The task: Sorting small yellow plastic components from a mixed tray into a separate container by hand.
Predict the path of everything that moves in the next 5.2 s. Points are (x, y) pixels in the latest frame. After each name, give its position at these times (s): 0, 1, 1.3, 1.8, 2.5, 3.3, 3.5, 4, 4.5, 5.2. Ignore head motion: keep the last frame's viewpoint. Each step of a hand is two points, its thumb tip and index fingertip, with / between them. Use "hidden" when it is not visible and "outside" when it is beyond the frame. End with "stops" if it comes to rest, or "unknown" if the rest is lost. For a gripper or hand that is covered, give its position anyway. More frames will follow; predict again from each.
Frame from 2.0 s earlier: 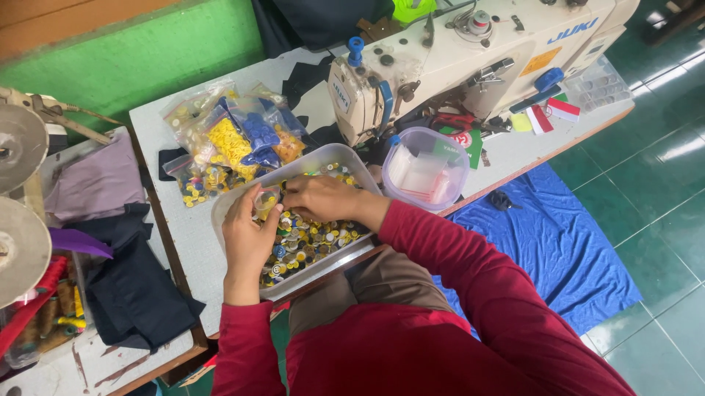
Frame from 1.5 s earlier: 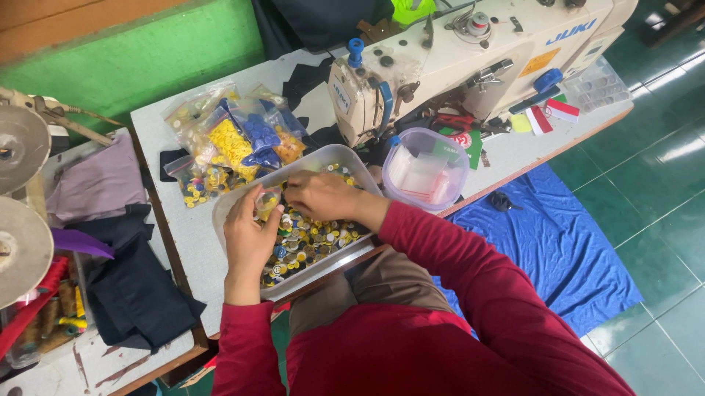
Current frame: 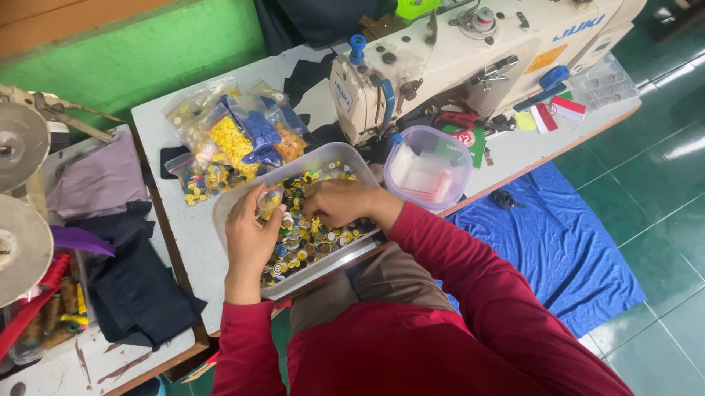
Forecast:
left hand: (283, 206)/(262, 184) (292, 210)/(273, 188) (293, 211)/(275, 187) (285, 208)/(266, 184) (286, 208)/(267, 185) (290, 209)/(272, 186) (292, 211)/(275, 188) (280, 203)/(258, 182) (281, 204)/(258, 182) (289, 207)/(269, 184)
right hand: (316, 217)/(314, 221) (289, 192)/(284, 189) (291, 201)/(277, 200) (313, 222)/(309, 223) (319, 216)/(318, 216) (293, 187)/(289, 187) (288, 201)/(284, 204) (314, 205)/(307, 206) (312, 202)/(315, 204) (288, 186)/(281, 184)

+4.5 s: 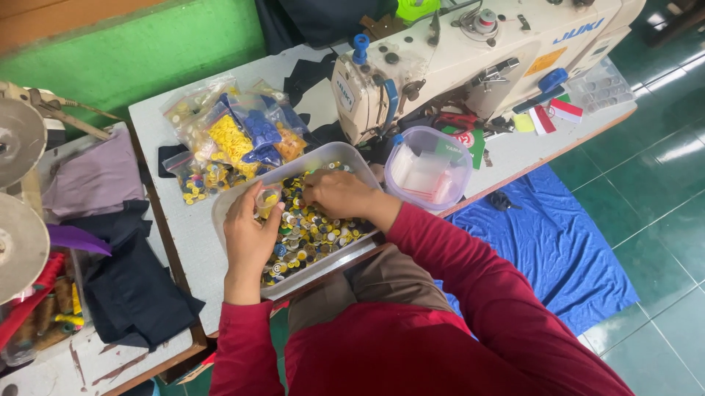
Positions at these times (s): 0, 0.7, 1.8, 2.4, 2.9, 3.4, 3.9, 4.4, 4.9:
right hand: (312, 203)/(315, 205) (289, 186)/(281, 184) (305, 200)/(306, 198) (318, 201)/(317, 206) (309, 204)/(310, 205) (309, 205)/(309, 203) (294, 189)/(289, 192) (277, 180)/(267, 181) (311, 196)/(307, 204)

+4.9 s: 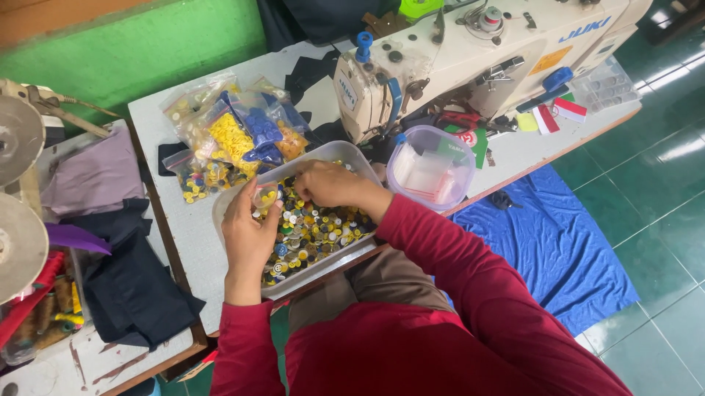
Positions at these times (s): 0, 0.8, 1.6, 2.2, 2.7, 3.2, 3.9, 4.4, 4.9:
right hand: (313, 194)/(308, 202) (295, 191)/(288, 190) (301, 182)/(295, 182) (308, 185)/(305, 192) (311, 196)/(312, 197) (313, 196)/(315, 197) (312, 188)/(302, 186) (308, 186)/(306, 184) (311, 192)/(308, 189)

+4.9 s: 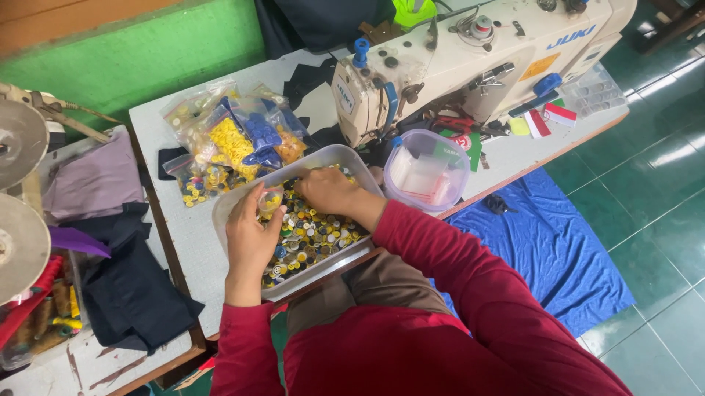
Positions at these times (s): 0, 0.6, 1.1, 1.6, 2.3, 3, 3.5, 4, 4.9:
right hand: (309, 195)/(306, 193) (293, 188)/(292, 194) (294, 186)/(291, 183) (280, 205)/(276, 205) (304, 193)/(296, 194) (305, 192)/(292, 197) (308, 189)/(302, 191) (277, 182)/(270, 181) (308, 187)/(304, 187)

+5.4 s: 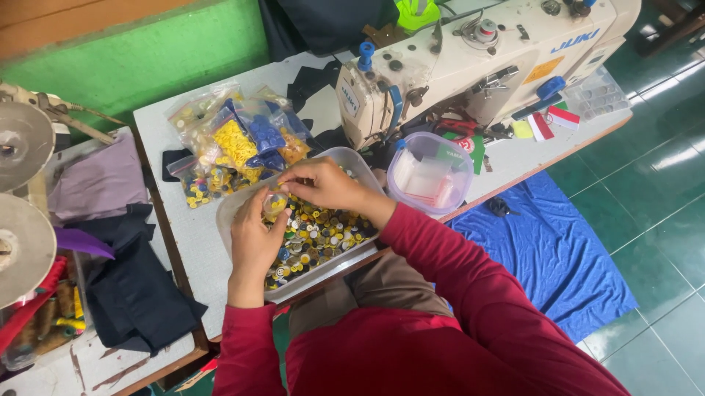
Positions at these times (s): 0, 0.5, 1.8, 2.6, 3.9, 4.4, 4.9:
right hand: (281, 185)/(276, 181) (295, 192)/(291, 192) (311, 210)/(310, 213) (288, 188)/(288, 186) (302, 206)/(300, 208) (315, 206)/(319, 207) (322, 215)/(324, 209)

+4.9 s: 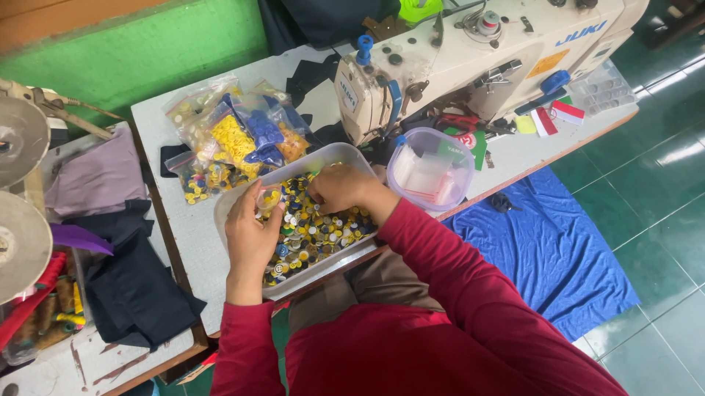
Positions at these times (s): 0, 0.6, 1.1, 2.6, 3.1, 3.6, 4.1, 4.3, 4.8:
right hand: (322, 211)/(323, 205) (284, 188)/(284, 188) (280, 196)/(273, 196) (302, 194)/(301, 199) (301, 195)/(300, 197) (281, 190)/(274, 193) (286, 195)/(283, 196) (292, 223)/(289, 220) (297, 216)/(296, 213)

